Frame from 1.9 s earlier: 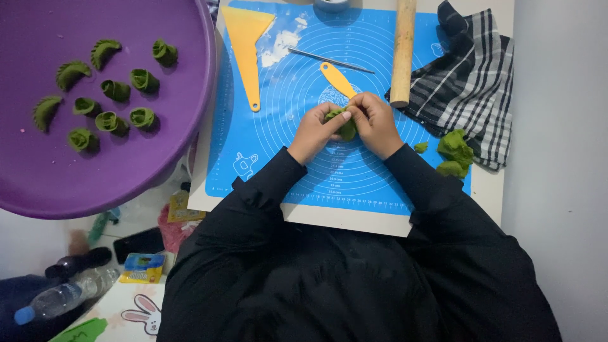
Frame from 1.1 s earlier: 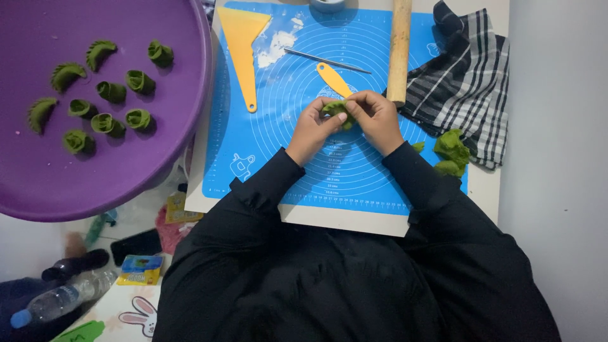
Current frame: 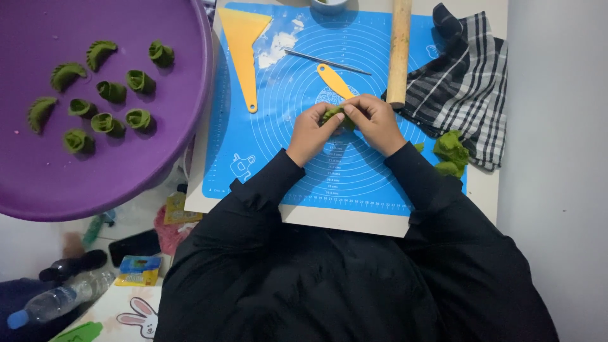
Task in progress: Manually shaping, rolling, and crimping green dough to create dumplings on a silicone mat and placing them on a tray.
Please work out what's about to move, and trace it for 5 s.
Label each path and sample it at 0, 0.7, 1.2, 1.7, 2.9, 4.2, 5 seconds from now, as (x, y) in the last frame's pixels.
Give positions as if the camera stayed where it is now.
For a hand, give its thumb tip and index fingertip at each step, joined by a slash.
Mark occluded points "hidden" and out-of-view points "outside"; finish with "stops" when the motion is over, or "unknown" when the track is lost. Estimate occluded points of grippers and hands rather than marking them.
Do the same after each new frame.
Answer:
green dough dumpling: (336, 117) (342, 124) (343, 122) (336, 120) (334, 140) (339, 134) (344, 133)
small yellow scraper: (336, 83) (336, 83) (336, 83) (336, 83) (349, 89) (371, 93) (371, 93)
left hand: (343, 115)/(343, 112) (343, 111)/(345, 118) (340, 111)/(344, 116) (334, 100)/(347, 111) (317, 118)/(316, 114) (338, 143)/(340, 118) (345, 145)/(351, 126)
right hand: (345, 103)/(339, 105) (345, 106)/(341, 109) (351, 101)/(346, 107) (346, 106)/(342, 109) (352, 95)/(354, 99) (377, 100)/(394, 93) (353, 124)/(352, 126)

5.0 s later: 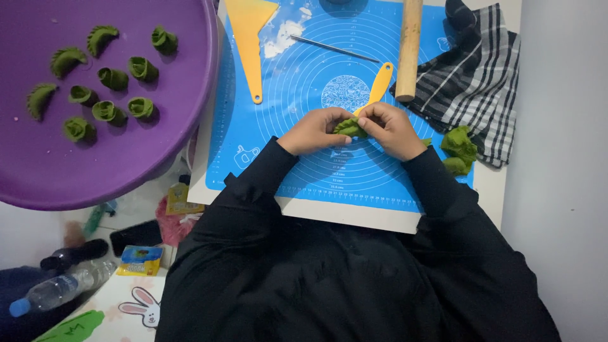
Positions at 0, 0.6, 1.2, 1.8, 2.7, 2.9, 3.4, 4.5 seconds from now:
left hand: (351, 139)/(358, 121) (351, 137)/(355, 127) (353, 130)/(355, 118) (354, 132)/(356, 122) (354, 128)/(356, 118) (353, 130)/(355, 120) (352, 116)/(354, 122) (353, 122)/(356, 119)
right hand: (359, 118)/(358, 121) (358, 115)/(354, 113) (360, 113)/(358, 110) (361, 115)/(360, 114) (362, 111)/(359, 114) (361, 112)/(360, 116) (363, 106)/(357, 110) (358, 110)/(356, 112)

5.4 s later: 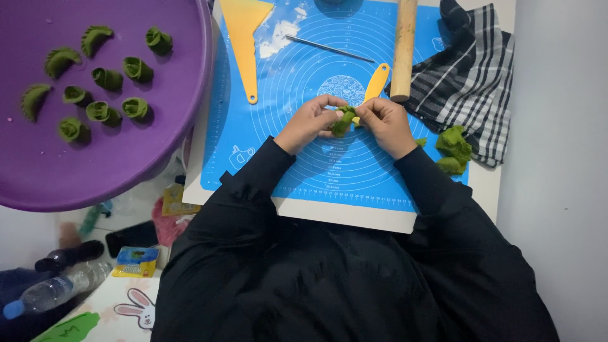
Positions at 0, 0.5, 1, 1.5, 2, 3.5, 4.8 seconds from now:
green dough dumpling: (343, 121) (342, 120) (342, 121) (341, 123) (339, 119) (125, 16) (126, 22)
left hand: (342, 113)/(348, 103) (342, 111)/(349, 106) (343, 109)/(348, 107) (333, 93)/(349, 103) (337, 113)/(345, 108) (135, 25)/(123, 9) (347, 89)/(355, 79)
right hand: (357, 105)/(356, 117) (358, 108)/(353, 103) (357, 108)/(354, 106) (357, 112)/(358, 102) (363, 103)/(353, 99) (357, 106)/(351, 96) (388, 106)/(384, 97)

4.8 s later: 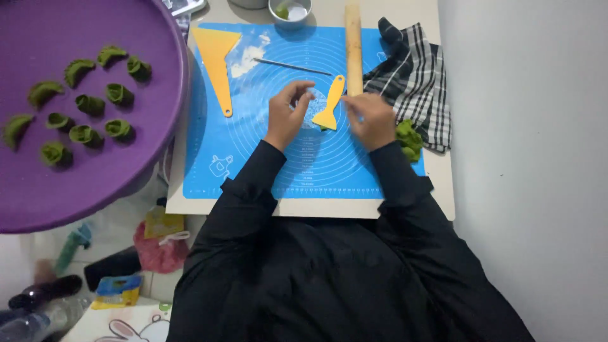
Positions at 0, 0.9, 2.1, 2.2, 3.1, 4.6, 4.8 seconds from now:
black and white checked cloth: (414, 84) (415, 66) (447, 64) (443, 66) (428, 74) stops
green dough ball: hidden hidden (402, 115) (402, 115) hidden (307, 101) (300, 97)
left hand: (309, 92)/(315, 83) (314, 107)/(319, 100) (313, 108)/(321, 102) (314, 108)/(320, 102) (311, 110)/(319, 103) (311, 101)/(310, 96) (304, 95)/(303, 92)
right hand: (347, 106)/(342, 98) (373, 80)/(369, 82) (496, 47)/(478, 23) (490, 42)/(471, 21) (392, 119)/(409, 107) (307, 115)/(308, 90) (318, 117)/(312, 95)

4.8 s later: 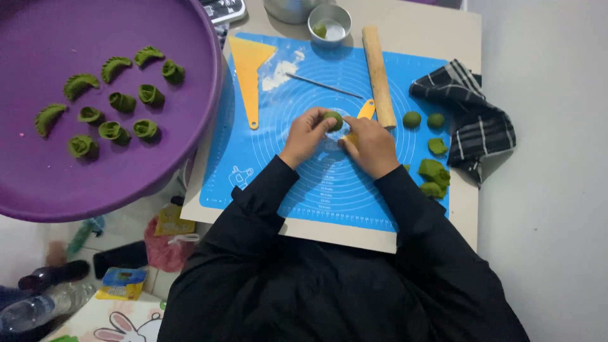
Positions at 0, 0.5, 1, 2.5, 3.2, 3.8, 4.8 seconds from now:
small yellow scraper: (365, 113) (365, 113) (368, 110) (376, 118) (379, 120) (379, 120) (430, 124)
green dough ball: (333, 121) (314, 108) (316, 109) (332, 139) stops
left hand: (336, 118)/(336, 115) (329, 115)/(318, 101) (329, 112)/(320, 101) (334, 153)/(336, 128) (341, 169)/(337, 132) (347, 173)/(333, 133) (343, 164)/(331, 135)
right hand: (346, 141)/(343, 118) (350, 139)/(349, 134) (338, 145)/(347, 144) (383, 142)/(384, 136) (366, 149)/(375, 139) (381, 143)/(394, 133) (430, 136)/(435, 132)

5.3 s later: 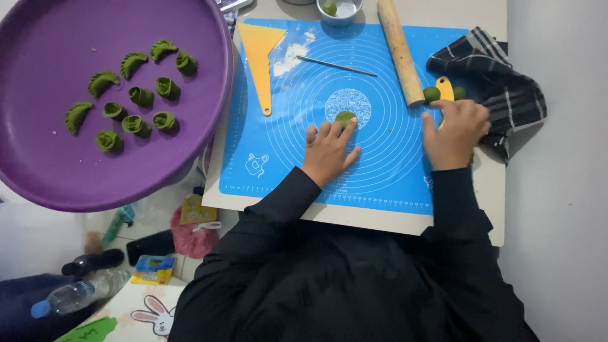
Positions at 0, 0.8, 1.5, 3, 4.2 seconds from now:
small yellow scraper: (446, 93) (445, 107) stops
wooden rolling pin: (401, 52) (401, 52) (401, 52) (344, 119) (344, 126)
left hand: (361, 148)/(354, 121) (363, 152)/(348, 118) (359, 150)/(342, 117) (325, 87)/(311, 66) (331, 107)/(314, 80)
right hand: (426, 119)/(435, 108) (397, 126)/(398, 126) (427, 118)/(421, 123) (355, 96)/(368, 75) (357, 118)/(365, 96)

